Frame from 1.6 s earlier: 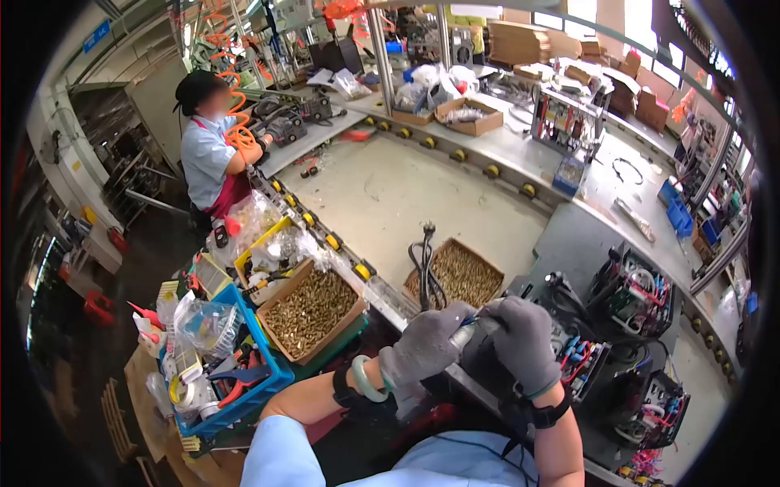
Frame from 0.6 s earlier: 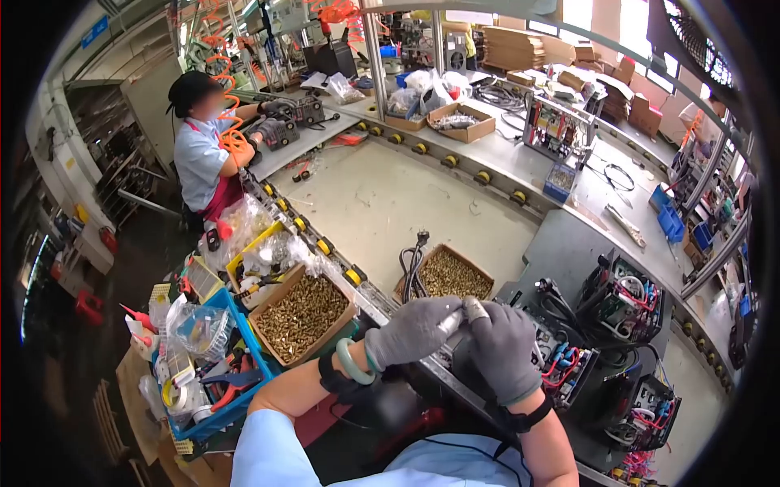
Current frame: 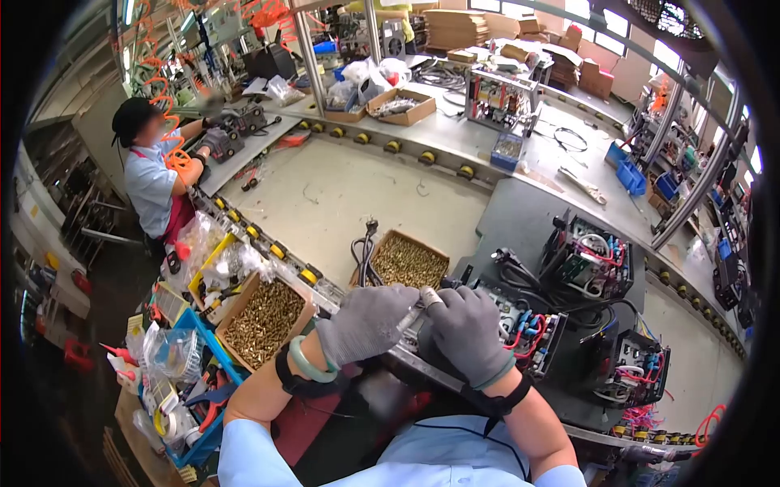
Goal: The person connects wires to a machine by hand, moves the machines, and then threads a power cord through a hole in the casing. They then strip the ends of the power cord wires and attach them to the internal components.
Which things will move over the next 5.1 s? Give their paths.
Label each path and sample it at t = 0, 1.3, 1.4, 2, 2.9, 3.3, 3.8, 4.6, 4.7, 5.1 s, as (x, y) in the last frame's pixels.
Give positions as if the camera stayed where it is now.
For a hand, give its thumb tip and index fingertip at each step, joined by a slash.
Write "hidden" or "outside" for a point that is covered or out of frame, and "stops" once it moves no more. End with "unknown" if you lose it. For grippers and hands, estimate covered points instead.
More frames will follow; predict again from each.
open black machine with red wires: (514, 335) (493, 332) (500, 330) (499, 340) stops
left hand: (412, 309)/(411, 302) (405, 289)/(415, 284) (414, 287)/(422, 285) (421, 307)/(430, 301) (422, 314)/(430, 303) (420, 316)/(428, 307) (423, 301)/(434, 291) (417, 309)/(412, 305) (420, 310)/(415, 305) (419, 316)/(432, 307)
right hand: (438, 314)/(431, 296) (545, 352)/(573, 317) (542, 353)/(569, 317) (556, 357)/(559, 318) (552, 357)/(555, 320) stops

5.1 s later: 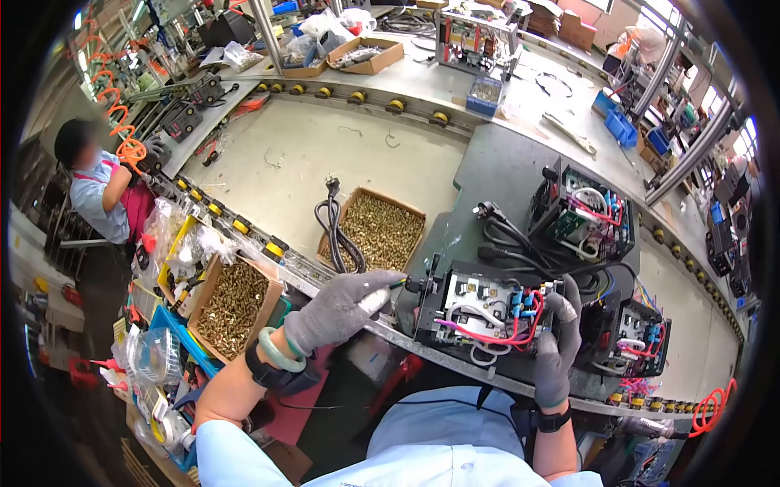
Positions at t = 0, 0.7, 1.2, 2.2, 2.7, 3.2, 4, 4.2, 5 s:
black power cord with plug: (335, 237) (344, 235) (343, 249) (363, 284) (362, 223) (461, 239) (462, 253) (469, 251) (495, 239)
left hand: (390, 294)/(404, 282) (392, 290)/(404, 270) (344, 255)/(347, 252) (340, 251)/(339, 249) (366, 235)/(359, 208) (441, 260)/(445, 245) (418, 286)/(425, 270) (415, 281)/(424, 262) (472, 269)/(474, 269)
right hand: (547, 337)/(550, 298) (442, 295)/(447, 282) (444, 291)/(455, 282) (524, 324)/(534, 324) (526, 324)/(535, 324) (526, 321)/(537, 322) (525, 298)/(531, 289) (516, 279)/(523, 268) (497, 261)/(497, 247)

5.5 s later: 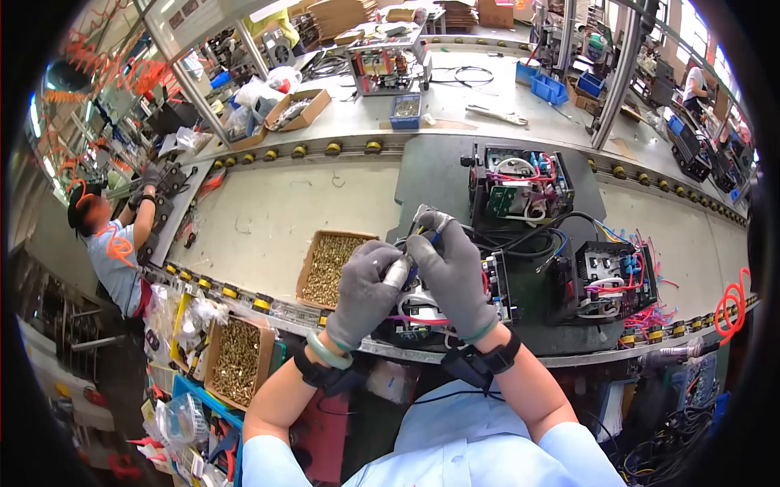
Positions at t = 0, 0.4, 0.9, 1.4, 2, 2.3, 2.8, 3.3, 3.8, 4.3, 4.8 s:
black power cord with plug: (412, 231) (401, 242) (382, 264) (394, 252) (405, 250) (412, 245) (425, 242) (417, 243) (411, 246) (402, 248) (391, 247)
left hand: (403, 265)/(403, 261) (382, 272)/(382, 246) (384, 327)/(378, 322) (381, 318)/(375, 324) (370, 329)/(370, 320) (366, 320)/(372, 310) (358, 324)/(364, 313) (361, 322)/(367, 314) (370, 319)/(379, 314) (371, 326)/(373, 312) (367, 304)/(369, 288)
right hand: (417, 242)/(416, 234) (408, 252)/(401, 245) (399, 321)/(391, 307) (416, 286)/(417, 283) (406, 311)/(405, 305) (407, 309)/(406, 304) (412, 314)/(414, 310) (408, 308)/(409, 303) (407, 309)/(409, 303) (412, 319)/(411, 310) (397, 289)/(381, 255)

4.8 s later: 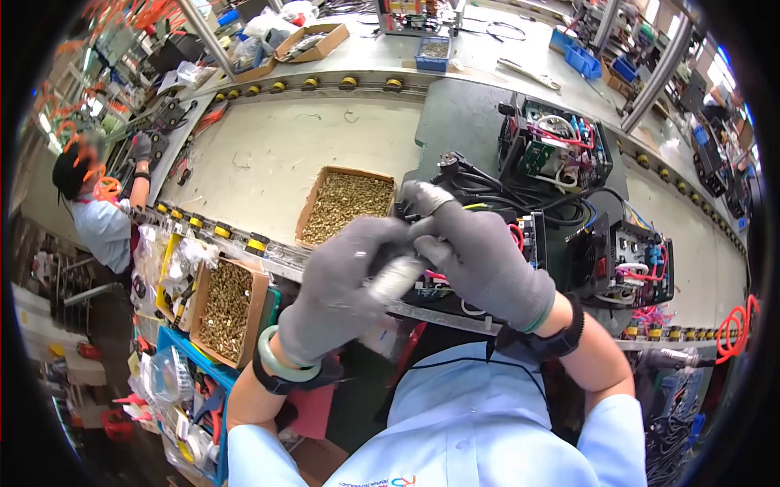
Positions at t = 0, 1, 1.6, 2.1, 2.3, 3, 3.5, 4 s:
black power cord with plug: (429, 185) (414, 201) (417, 198) (422, 191) (427, 187) (369, 227) (413, 194) (415, 194)
left hand: (394, 253)/(398, 234) (370, 238)/(372, 227) (367, 233)/(371, 224) (408, 228)/(407, 207) (449, 236)/(447, 218) (454, 261)/(462, 251) (413, 269)/(407, 261) (399, 269)/(377, 257)
right hand: (432, 238)/(416, 194) (418, 221)/(419, 205) (474, 184)/(457, 176) (487, 193)/(486, 177) (480, 209)/(481, 198) (427, 188)/(428, 179) (428, 276)/(434, 267) (445, 262)/(448, 259)

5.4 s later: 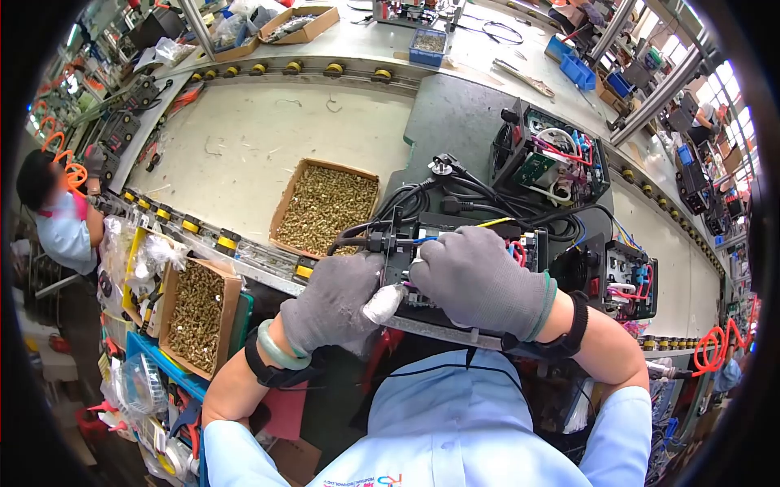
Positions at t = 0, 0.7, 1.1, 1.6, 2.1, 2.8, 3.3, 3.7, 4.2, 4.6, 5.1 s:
black power cord with plug: (400, 202) (415, 200) (436, 198) stops
open black machine with red wires: (461, 262) (479, 277) (522, 279) stops
black power cord with plug: (530, 217) (530, 217) (530, 217) (547, 214) (538, 156) (603, 222) (642, 291) (601, 350) (597, 341) (619, 361) (598, 336)
left hand: (399, 295)/(381, 280) (400, 290)/(404, 268) (354, 278)/(349, 261) (559, 237)/(546, 207) (573, 163)/(572, 134) (666, 146)/(659, 167) (674, 295)/(666, 304) (640, 295)/(635, 313) (639, 241)/(646, 279) (681, 284)/(671, 304) (645, 279)/(631, 286)
right hand: (436, 286)/(441, 280) (432, 281)/(437, 275) (617, 277)/(617, 257) (654, 328)/(658, 314) (650, 330)/(653, 316) (624, 289)/(624, 265) (703, 271)/(677, 259) (700, 236)/(679, 245) (667, 254)/(659, 244) (696, 255)/(678, 244) (660, 263)/(643, 251)

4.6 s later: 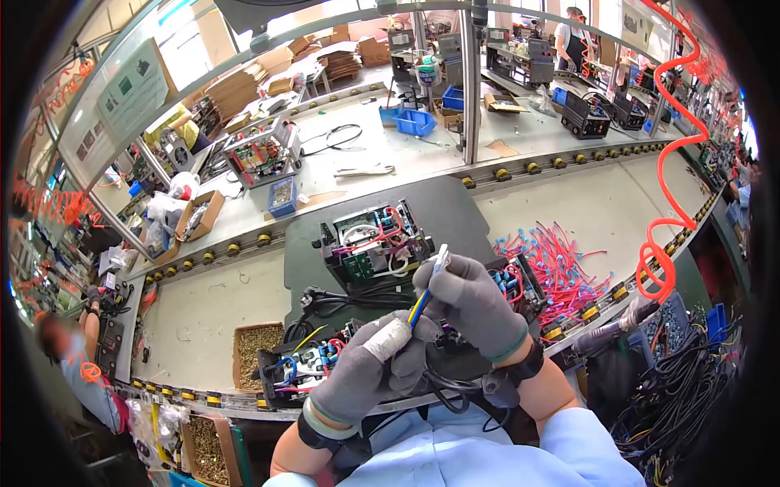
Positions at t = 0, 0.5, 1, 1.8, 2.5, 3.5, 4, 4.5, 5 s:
black power cord with plug: (451, 390) (428, 375) (408, 400) (412, 399) (411, 403) (407, 405) (395, 407) stops
left hand: (400, 321)/(426, 335) (378, 332)/(388, 338) (363, 334)/(374, 331) (356, 340)/(368, 350) (355, 343)/(365, 352) (351, 348)/(363, 354) (354, 358)/(361, 363) (361, 365)/(366, 365) (365, 359)/(370, 361)
right hand: (435, 273)/(418, 274) (390, 310)/(375, 309) (374, 328)/(375, 327) (372, 323)/(362, 320) (363, 322)/(357, 324) (361, 338)/(347, 337) (360, 334)/(356, 340) (364, 333)/(363, 333) (367, 332)/(364, 338)

